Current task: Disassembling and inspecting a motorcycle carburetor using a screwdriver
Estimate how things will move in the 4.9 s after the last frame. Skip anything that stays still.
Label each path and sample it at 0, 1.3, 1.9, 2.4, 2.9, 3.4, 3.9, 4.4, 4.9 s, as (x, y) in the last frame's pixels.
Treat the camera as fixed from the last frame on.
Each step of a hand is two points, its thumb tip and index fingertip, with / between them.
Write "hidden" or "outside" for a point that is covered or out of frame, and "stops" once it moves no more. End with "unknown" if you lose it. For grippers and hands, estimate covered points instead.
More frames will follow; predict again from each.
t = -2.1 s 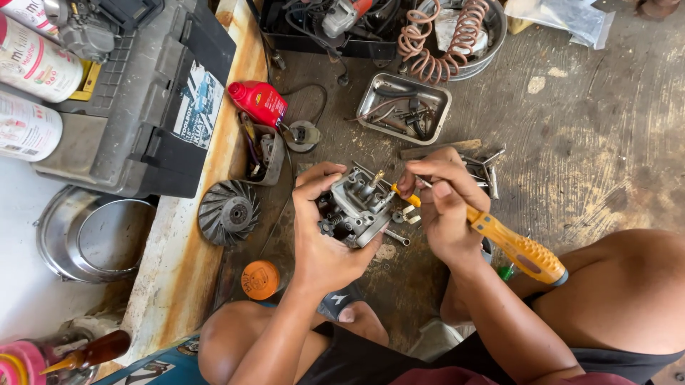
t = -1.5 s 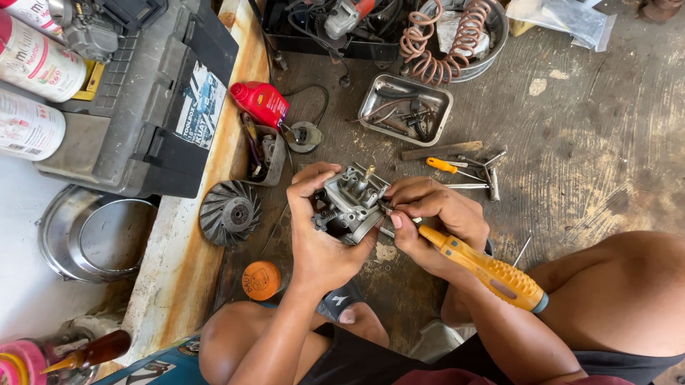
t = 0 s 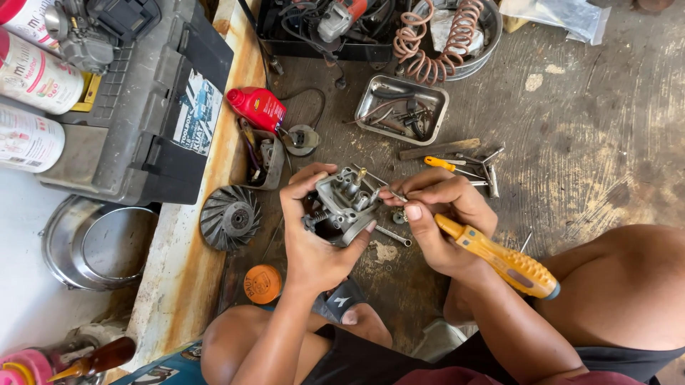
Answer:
grey metal carburetor body: (346, 202) (351, 210) (356, 209) (356, 211) (357, 213) (346, 204) (347, 205) (355, 206) (359, 210)
large yellow-handled screwdriver: (487, 250) (494, 247) (484, 254) (485, 265) (490, 265) (492, 265) (491, 287) (517, 246) (484, 220)
left hand: (368, 219)/(325, 178) (368, 216)/(332, 191) (377, 232)/(351, 179) (371, 232)/(351, 177) (369, 239)/(353, 173) (370, 220)/(332, 168) (353, 206)/(322, 173) (352, 227)/(335, 187) (357, 212)/(345, 185)
right hand: (409, 205)/(418, 207) (429, 203)/(422, 179) (412, 218)/(417, 212) (400, 224)/(407, 219) (411, 227)/(418, 222) (412, 225)/(418, 221) (406, 248)/(412, 241) (443, 227)/(441, 215) (408, 221)/(418, 218)

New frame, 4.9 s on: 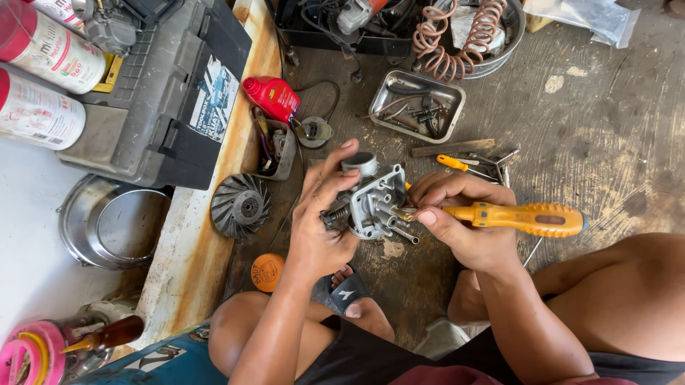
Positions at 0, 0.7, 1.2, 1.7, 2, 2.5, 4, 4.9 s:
large yellow-handled screwdriver: (503, 216) (501, 193) (500, 202) (500, 200) (505, 196) (508, 254) (488, 260) (494, 254)
left hand: (372, 203)/(362, 175) (377, 208)/(370, 174) (378, 204)/(368, 173) (379, 205)/(369, 173) (376, 203)/(365, 172) (372, 207)/(376, 178) (381, 204)/(373, 193) (379, 204)/(380, 195)
right hand: (424, 215)/(434, 212) (435, 192)/(434, 200) (427, 201)/(428, 206) (431, 200)/(430, 207) (443, 192)/(436, 202) (423, 207)/(437, 204) (416, 208)/(422, 209) (419, 212)/(420, 204)

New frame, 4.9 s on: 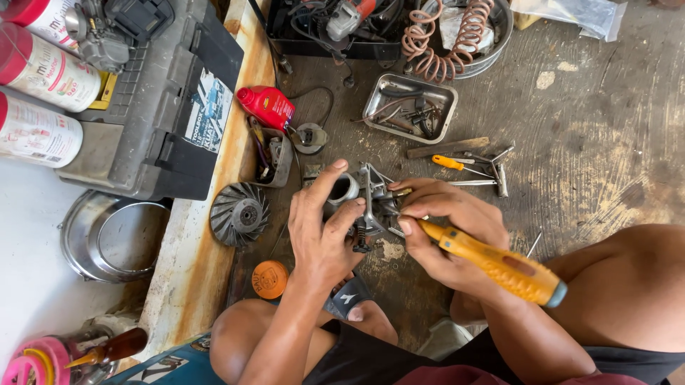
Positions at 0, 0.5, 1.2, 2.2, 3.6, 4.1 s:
grey metal carburetor body: (370, 201) (369, 201) (366, 211) (363, 209) (365, 186) (371, 186)
large yellow-handled screwdriver: (478, 256) (481, 264) (507, 281) (454, 244) (509, 173) (435, 132)
left hand: (367, 210)/(366, 202) (369, 215)/(356, 201) (377, 236)/(348, 201) (366, 219)/(353, 204) (390, 216)/(352, 161) (399, 220)/(359, 165)
right hand: (404, 217)/(404, 209) (404, 214)/(412, 214) (434, 244)/(453, 230) (402, 210)/(400, 194) (464, 142)/(434, 161) (414, 143)/(399, 144)

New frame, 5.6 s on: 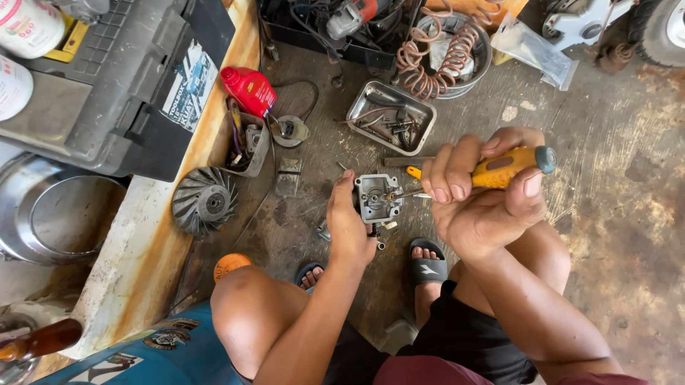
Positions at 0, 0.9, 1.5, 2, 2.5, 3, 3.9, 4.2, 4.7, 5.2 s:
grey metal carburetor body: (376, 199) (382, 203) (398, 199) (399, 201) (394, 198) (384, 195) stops
large yellow-handled screwdriver: (487, 174) (489, 186) (519, 195) (519, 206) (481, 185) (458, 163) (467, 163) (468, 161) (465, 160) (472, 156)
left hand: (344, 181)/(357, 173) (353, 194)/(358, 187) (367, 189)/(376, 184) (368, 186)/(378, 181) (359, 181)/(377, 175) (351, 182)/(369, 178) (348, 184)/(365, 176) stops
right hand: (532, 171)/(493, 153) (538, 193)/(486, 187) (581, 199)/(517, 199) (577, 228)/(510, 218) (517, 208)/(477, 160) (457, 172)/(492, 129) (469, 186)/(512, 127) (461, 174)/(505, 128) (464, 171)/(501, 119) (495, 161)/(535, 112)

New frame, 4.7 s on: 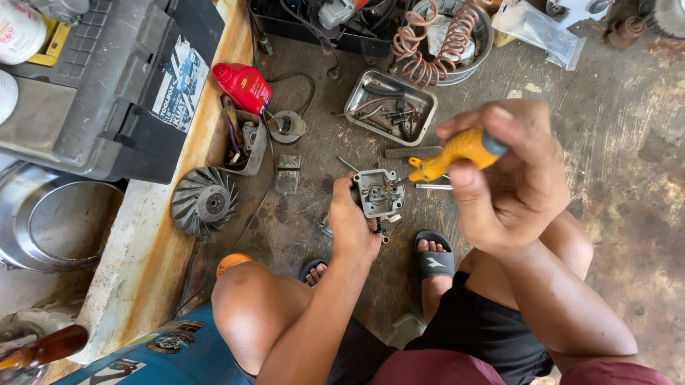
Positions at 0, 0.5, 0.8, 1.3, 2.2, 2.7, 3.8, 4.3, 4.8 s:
grey metal carburetor body: (377, 194) (376, 194) (362, 189) (342, 186) (338, 189) (346, 182) (346, 183) (344, 186) (296, 239)
large yellow-handled screwdriver: (454, 155) (461, 150) (454, 140) hidden hidden hidden (406, 182) (402, 185) hidden
left hand: (343, 180)/(358, 171) (342, 180)/(356, 171) (327, 180)/(337, 166) (321, 178)/(317, 180) (316, 171)/(315, 182) (327, 165)/(324, 164) (318, 165)/(318, 160) (311, 168)/(318, 165) (252, 240)/(272, 209)
right hand: (454, 166)/(489, 111) (486, 155)/(525, 103) (443, 147)/(427, 144) (380, 190)/(378, 178) (377, 190)/(376, 184) (381, 181)/(381, 181) (383, 185)/(383, 188) (375, 189)/(376, 187) (317, 233)/(314, 230)

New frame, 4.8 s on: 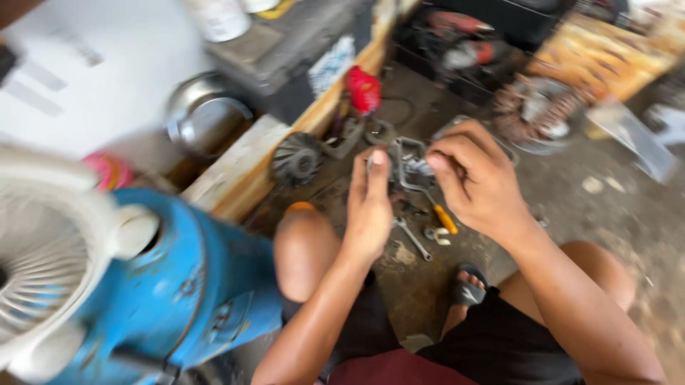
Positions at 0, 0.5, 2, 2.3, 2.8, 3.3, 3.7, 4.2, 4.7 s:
grey metal carburetor body: (407, 165) (279, 222) (228, 236) (240, 231) (280, 207) (416, 159) (432, 152) (426, 152) (426, 155)
small white electric fan: (16, 267) (16, 267) outside outside (32, 223) (32, 223) (32, 223) hidden hidden
left hand: (377, 153)/(387, 148) (173, 366)/(157, 348) outside outside outside (428, 189)/(394, 155) (451, 180)/(411, 132) (444, 180)/(415, 128) (441, 182)/(420, 132)
right hand: (433, 157)/(427, 158) (300, 195)/(300, 194) (241, 210)/(242, 211) (254, 202)/(255, 202) (297, 178)/(296, 180) (437, 148)/(434, 147) (451, 142)/(453, 138) (451, 148)/(451, 147) (459, 154)/(455, 150)

